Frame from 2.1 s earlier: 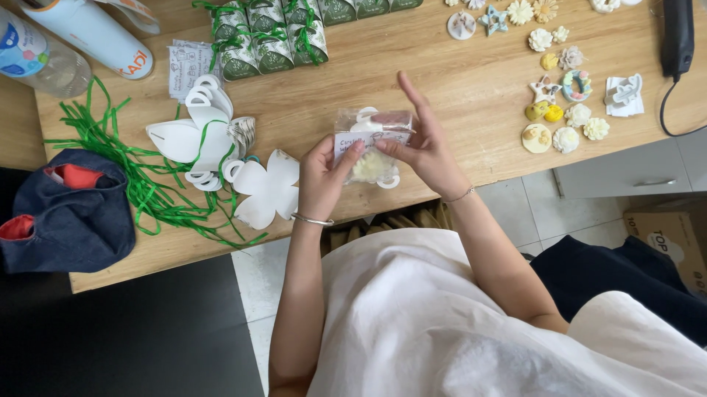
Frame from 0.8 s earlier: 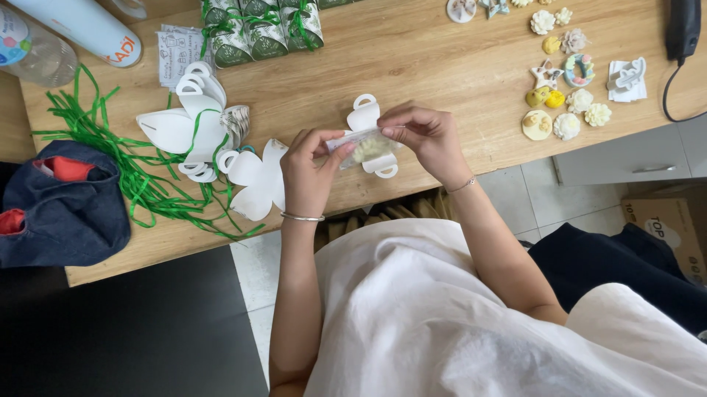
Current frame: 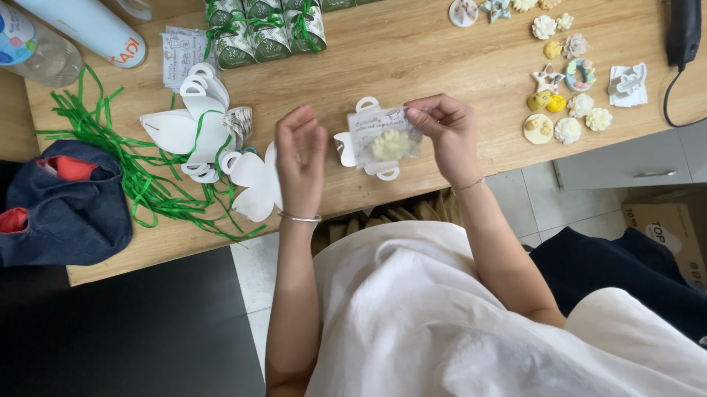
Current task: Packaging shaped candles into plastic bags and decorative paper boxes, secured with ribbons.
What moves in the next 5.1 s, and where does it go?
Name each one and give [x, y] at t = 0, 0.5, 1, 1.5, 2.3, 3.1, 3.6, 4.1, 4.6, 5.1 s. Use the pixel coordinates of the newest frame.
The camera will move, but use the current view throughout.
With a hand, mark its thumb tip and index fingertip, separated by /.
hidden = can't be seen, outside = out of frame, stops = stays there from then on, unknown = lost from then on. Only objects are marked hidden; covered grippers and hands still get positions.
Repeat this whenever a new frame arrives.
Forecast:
cream flower candle in clear labeled bag: [386, 138] [384, 153] [385, 184] [380, 184] [382, 154] [380, 155] [373, 159] [365, 164] [365, 164] hidden
green and white petal paper box: [372, 140] [372, 140] [372, 140] [372, 140] [372, 140] [362, 140] [354, 140] [342, 144] [352, 156] [361, 153]
left hand: [323, 130]/[307, 110] [388, 172]/[384, 127] [383, 192]/[369, 176] [385, 177]/[356, 147] [378, 154]/[371, 138] [375, 156]/[365, 139] [374, 152]/[366, 141] [359, 191]/[348, 154] [363, 179]/[353, 152] [383, 172]/[371, 142]
right hand: [410, 112]/[410, 109] [404, 125]/[406, 111] [401, 172]/[395, 157] [385, 187]/[378, 161] [384, 162]/[390, 145] [393, 180]/[371, 125] [380, 151]/[376, 140] [382, 161]/[388, 148] [391, 163]/[384, 155] [387, 163]/[385, 157]

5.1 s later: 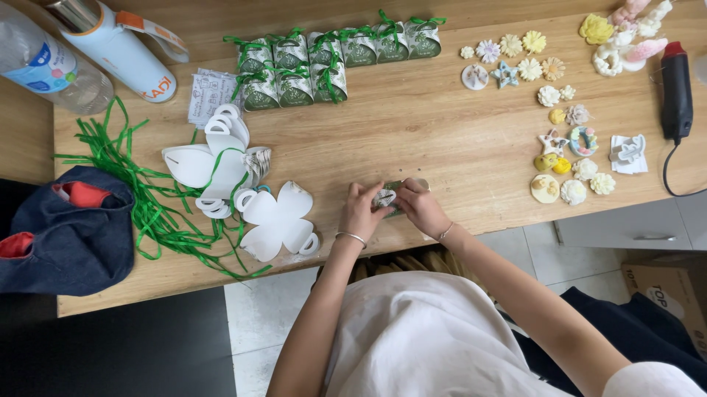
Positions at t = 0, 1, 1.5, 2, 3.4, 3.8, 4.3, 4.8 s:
green and white petal paper box: [389, 198] [400, 193] [395, 193] [392, 195] [370, 193] [360, 189] stops
left hand: [392, 210]/[382, 181] [395, 202]/[389, 189] [391, 197]/[385, 194] [388, 202]/[384, 192] [214, 217]/[205, 211] [192, 200]/[184, 190] [186, 198]/[181, 198] [350, 225]/[340, 223]
right hand: [396, 201]/[395, 196] [403, 198]/[401, 189] [411, 199]/[410, 184] [398, 201]/[397, 194] [383, 192]/[380, 188] [375, 188]/[371, 182] [376, 187]/[372, 177] [353, 211]/[346, 209]

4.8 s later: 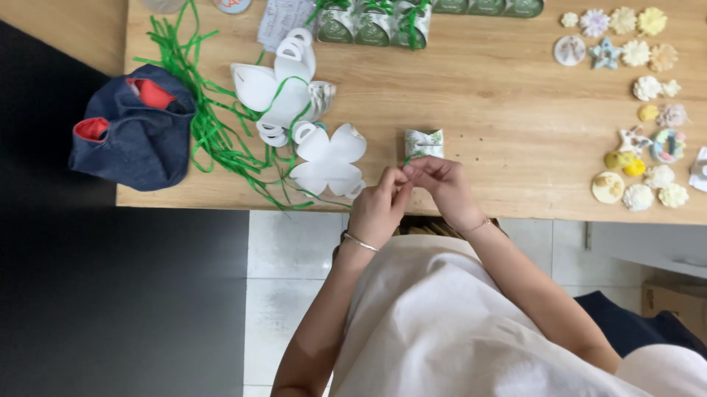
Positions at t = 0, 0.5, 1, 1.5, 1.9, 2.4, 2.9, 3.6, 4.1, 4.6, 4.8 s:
green and white petal paper box: [424, 144] [441, 142] [445, 140] [458, 138] [458, 137] [484, 154] stops
green ribbon strand: [407, 163] [443, 195] [430, 194] [436, 191] [446, 148] [443, 148] [467, 134] [491, 122] [484, 122] [465, 134] [461, 148]
left hand: [410, 183]/[401, 179] [437, 161]/[436, 151] [434, 149]/[431, 141] [434, 143]/[440, 137] [427, 136]/[421, 132] [383, 102]/[385, 107] [447, 110]/[453, 97] [485, 118]/[484, 113] [480, 138]/[473, 122] [463, 131]/[459, 138] [472, 138]/[464, 139]
right hand: [412, 172]/[405, 168] [473, 165]/[466, 163] [440, 150]/[444, 150] [441, 153]/[442, 147] [446, 150]/[448, 143] [485, 149]/[481, 158] [515, 121]/[502, 130] [464, 131]/[466, 115] [481, 124]/[472, 125] [474, 142]/[478, 111] [470, 139]/[468, 133]

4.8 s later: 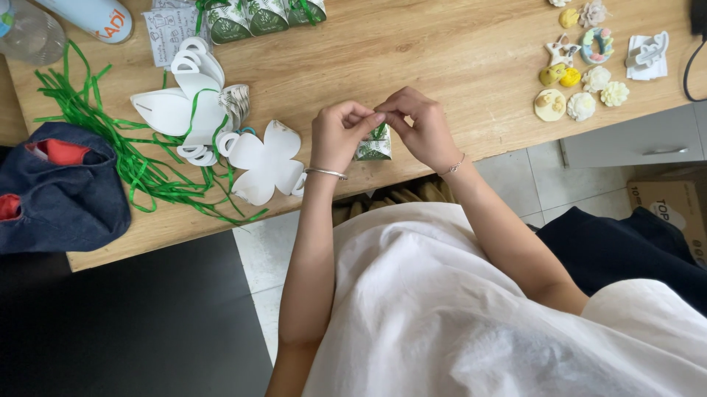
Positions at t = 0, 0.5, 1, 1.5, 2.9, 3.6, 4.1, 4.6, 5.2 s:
left hand: [384, 116]/[378, 118] [379, 117]/[375, 103] [368, 119]/[375, 119] [371, 120]/[380, 121] [297, 148]/[285, 138] [363, 131]/[359, 131] [363, 117]/[366, 119] [369, 117]/[367, 110] [374, 117]/[369, 113]
right hand: [383, 117]/[379, 111] [389, 118]/[388, 116] [385, 125]/[382, 118] [387, 135]/[380, 124] [442, 108]/[472, 78] [393, 123]/[397, 123] [397, 120]/[384, 119] [385, 110]/[382, 107] [379, 118]/[371, 112]

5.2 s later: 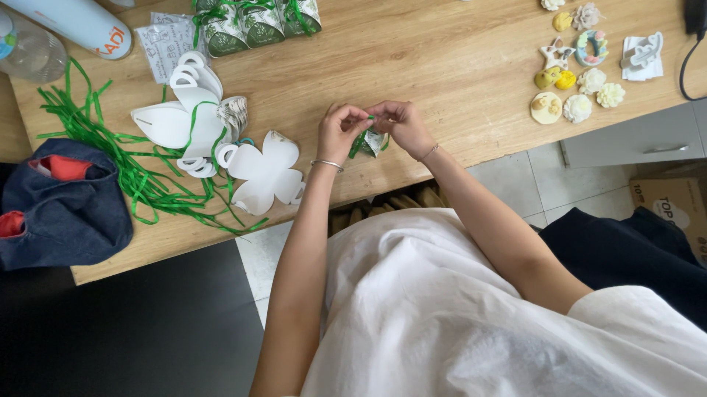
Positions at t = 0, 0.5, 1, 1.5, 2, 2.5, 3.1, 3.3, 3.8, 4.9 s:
left hand: [370, 121]/[365, 117] [369, 122]/[365, 116] [370, 123]/[364, 120] [368, 128]/[369, 121] [370, 129]/[368, 125] [368, 130]/[369, 121] [368, 135]/[367, 122] [367, 135]/[360, 121] [370, 138]/[357, 125] [346, 110]/[341, 96]
right hand: [374, 121]/[367, 115] [372, 118]/[368, 121] [375, 107]/[378, 110] [374, 107]/[376, 109] [372, 110]/[373, 114] [382, 115]/[379, 108] [378, 130]/[374, 113] [378, 128]/[372, 112] [375, 126]/[373, 108] [380, 143]/[384, 133]

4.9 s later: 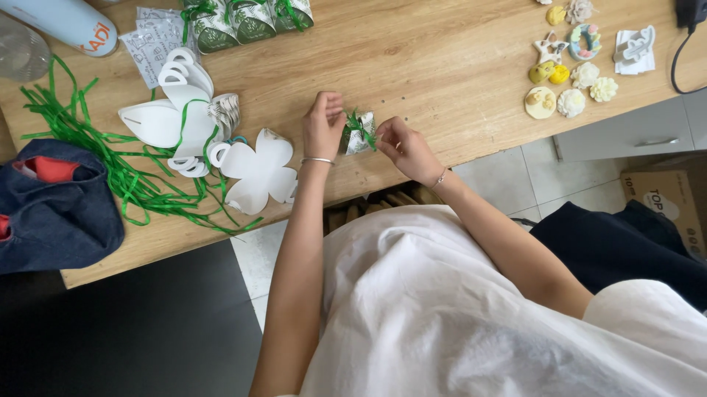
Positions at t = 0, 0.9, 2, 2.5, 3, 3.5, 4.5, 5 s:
green and white petal paper box: [358, 132] [339, 13] [334, 2] stops
green ribbon strand: [357, 125] [341, 8] outside stops
green and white petal paper box: [260, 171] [260, 171] [258, 168] [260, 167] [257, 170] [347, 133] [370, 143] [363, 137]
small clear plastic bag with label: hidden hidden hidden hidden hidden hidden [138, 36] [110, 26]
left hand: [343, 111]/[338, 97] [298, 197]/[295, 190] [302, 197]/[290, 180] [282, 182]/[280, 183] [273, 182]/[269, 178] [357, 178]/[354, 170] [152, 51]/[102, 40] [102, 36]/[97, 37]
right hand: [378, 145]/[382, 134] [356, 5]/outside [343, 166]/[332, 160] [337, 179]/[328, 177] [337, 185]/[325, 167] [380, 166]/[353, 144] [383, 171]/[367, 150] [384, 162]/[360, 143]

